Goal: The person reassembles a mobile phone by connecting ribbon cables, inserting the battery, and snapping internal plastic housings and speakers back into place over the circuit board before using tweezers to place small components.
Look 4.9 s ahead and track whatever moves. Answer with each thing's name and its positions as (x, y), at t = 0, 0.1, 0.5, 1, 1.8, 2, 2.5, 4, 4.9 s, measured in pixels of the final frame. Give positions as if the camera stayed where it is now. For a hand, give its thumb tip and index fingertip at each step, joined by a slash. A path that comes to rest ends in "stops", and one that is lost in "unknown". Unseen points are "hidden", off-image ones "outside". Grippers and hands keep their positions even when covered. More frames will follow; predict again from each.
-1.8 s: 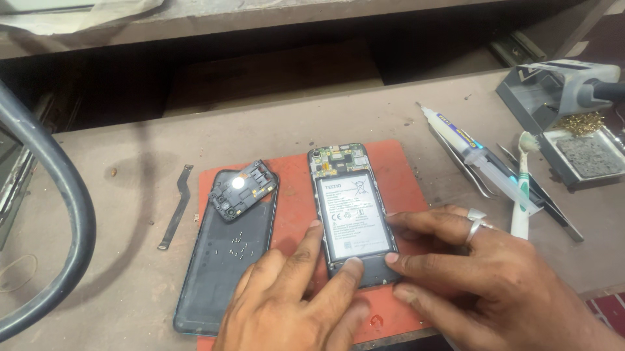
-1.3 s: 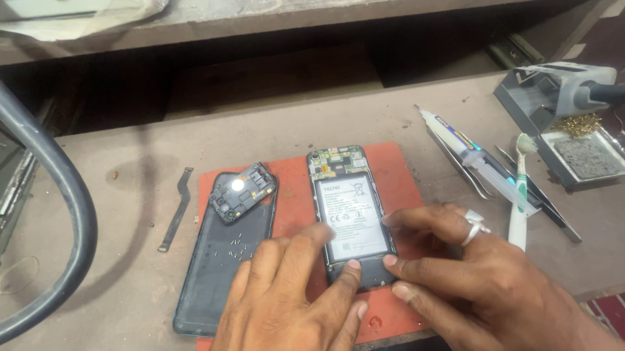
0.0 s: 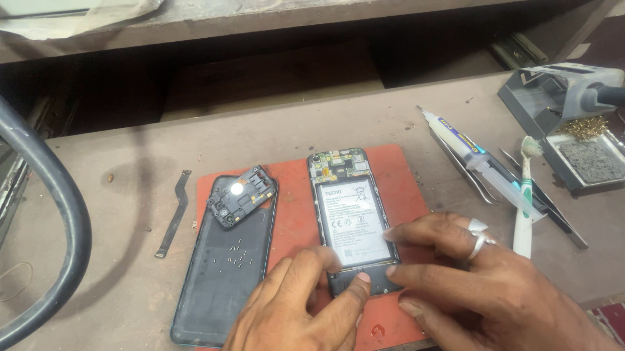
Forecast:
black plastic motherboard cover: (241, 196) (241, 196) (241, 196) (241, 196) (247, 195) (255, 185) (350, 184) (342, 164) (341, 164)
left hand: (358, 305)/(368, 285) (354, 309)/(363, 284) (356, 310)/(367, 287) (355, 305)/(363, 278) (250, 217)/(240, 179) (257, 212)/(250, 174) (331, 202)/(338, 165) (316, 175)/(322, 152) (312, 173)/(320, 158)
right hand: (410, 307)/(393, 284) (410, 307)/(392, 282) (409, 310)/(391, 284) (411, 310)/(395, 283) (408, 257)/(400, 211) (411, 240)/(404, 181) (388, 195)/(369, 159) (371, 174)/(357, 162) (376, 173)/(360, 167)

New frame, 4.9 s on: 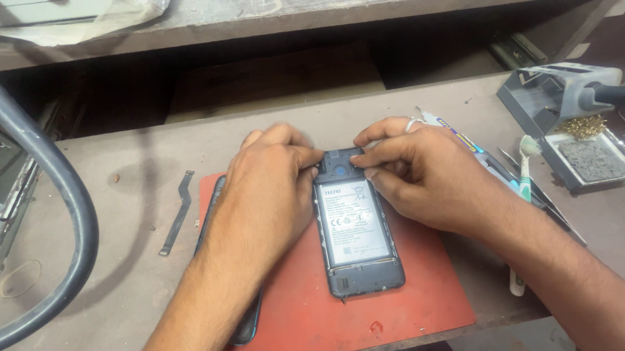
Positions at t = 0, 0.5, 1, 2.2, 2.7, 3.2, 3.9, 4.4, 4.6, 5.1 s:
left hand: (311, 173)/(318, 158) (312, 175)/(314, 164) (316, 178)/(317, 160) (316, 181)/(322, 152) (314, 177)/(320, 154) (315, 177)/(321, 152) (314, 178)/(318, 156) (325, 194)/(320, 164) (322, 206)/(316, 173) (325, 207)/(317, 175)
right hand: (373, 173)/(357, 167) (372, 174)/(359, 151) (377, 178)/(360, 147) (382, 163)/(358, 141) (370, 170)/(362, 156) (376, 170)/(362, 158) (370, 173)/(360, 157) (365, 183)/(361, 161) (369, 197)/(370, 173) (361, 205)/(351, 173)

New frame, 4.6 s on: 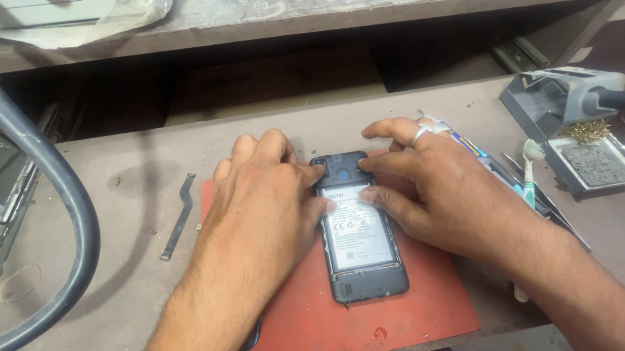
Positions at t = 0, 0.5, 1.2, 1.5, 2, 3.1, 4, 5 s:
dark phone back cover: (252, 337) (252, 337) (252, 337) (252, 337) (235, 260) (229, 247) stops
left hand: (325, 208)/(318, 174) (328, 209)/(320, 177) (332, 214)/(321, 174) (329, 208)/(318, 175) (229, 195)/(238, 171) (398, 187)/(396, 167) (484, 139)/(496, 127) (484, 127)/(509, 102)
right hand: (372, 199)/(373, 174) (364, 207)/(354, 175) (367, 206)/(356, 177) (362, 207)/(351, 174) (393, 208)/(382, 174) (482, 160)/(486, 138) (506, 169)/(516, 156) (515, 147)/(529, 126)

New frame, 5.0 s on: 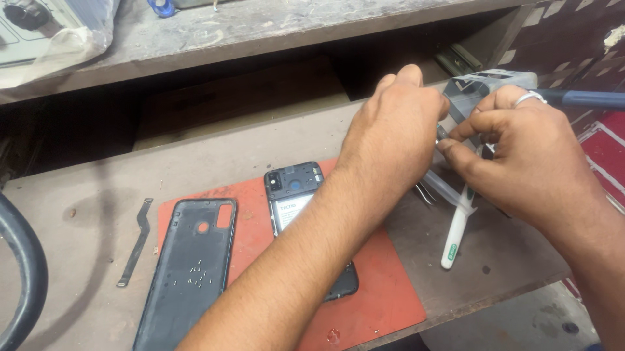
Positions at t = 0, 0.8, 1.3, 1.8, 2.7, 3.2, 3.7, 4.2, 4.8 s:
dark phone back cover: (189, 276) (189, 276) (189, 276) (189, 276) (189, 276) (189, 276) (189, 276) (189, 276) (184, 292)
teal and black screwdriver: hidden (429, 104) (366, 138) (352, 140) (350, 133) (327, 142) (231, 148) (244, 207) (244, 219)
curved steel tweezers: (424, 192) (424, 192) (424, 192) (408, 176) (389, 156) (360, 132) (302, 145) (296, 165) (306, 159)
left hand: (420, 136)/(438, 111) (387, 90)/(384, 93) (337, 147)/(331, 154) (325, 156)/(327, 159) (349, 149)/(344, 126) (334, 154)/(324, 135) (246, 163)/(242, 129) (257, 220)/(248, 192) (166, 208)/(162, 208)
right hand: (450, 152)/(461, 132) (443, 119)/(444, 96) (380, 131)/(389, 77) (351, 146)/(362, 85) (402, 172)/(419, 173) (369, 148)/(387, 152) (295, 160)/(285, 152) (288, 180)/(293, 162) (301, 170)/(304, 156)

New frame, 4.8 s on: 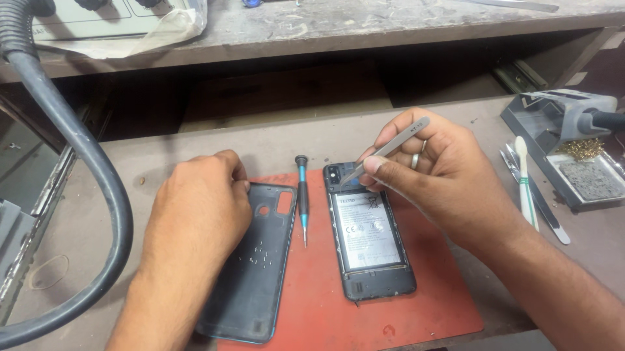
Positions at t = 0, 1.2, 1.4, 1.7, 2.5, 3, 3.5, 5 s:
dark phone back cover: (250, 261) (272, 247) stops
curved steel tweezers: (385, 150) (342, 211) (340, 210) (338, 211) (339, 214) (337, 217) (341, 213) (339, 219)
left hand: (240, 183)/(234, 182) (281, 188)/(277, 167) (281, 188)/(277, 166) (282, 189)/(276, 171) (282, 218)/(289, 208) (283, 233)/(290, 222) (282, 227)/(294, 221) (276, 223)/(293, 213)
right hand: (375, 160)/(379, 148) (338, 223)/(337, 218) (335, 222)/(334, 215) (332, 223)/(333, 217) (336, 226)/(337, 219) (335, 229)/(336, 225) (342, 222)/(341, 218) (343, 229)/(338, 221)

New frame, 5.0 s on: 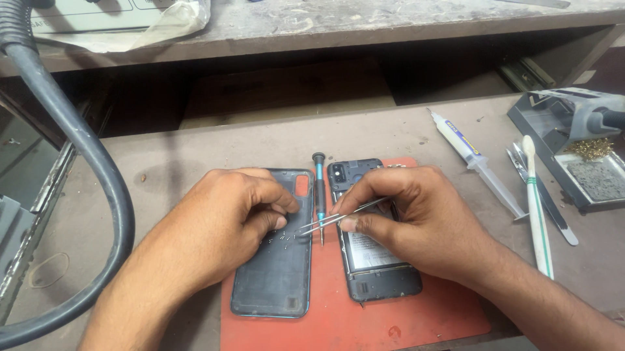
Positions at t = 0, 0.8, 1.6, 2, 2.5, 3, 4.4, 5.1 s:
curved steel tweezers: (344, 214) (342, 216) (343, 216) (349, 210) (363, 196) (397, 181) (444, 151) (436, 155)
tiny silver screw: hidden hidden (298, 237) (303, 229) (316, 211) (339, 195) (372, 191) (369, 196)
left hand: (279, 218)/(295, 209) (279, 218)/(294, 209) (278, 218)/(295, 209) (280, 219)/(295, 210) (310, 220)/(310, 217) (331, 205)/(334, 197) (364, 200)/(372, 200) (366, 200)/(372, 201)
right hand: (346, 225)/(341, 217) (351, 225)/(342, 220) (353, 223)/(343, 219) (356, 217)/(348, 215) (375, 202)/(365, 196) (404, 191)/(387, 177) (444, 155)/(431, 143) (435, 159)/(427, 148)

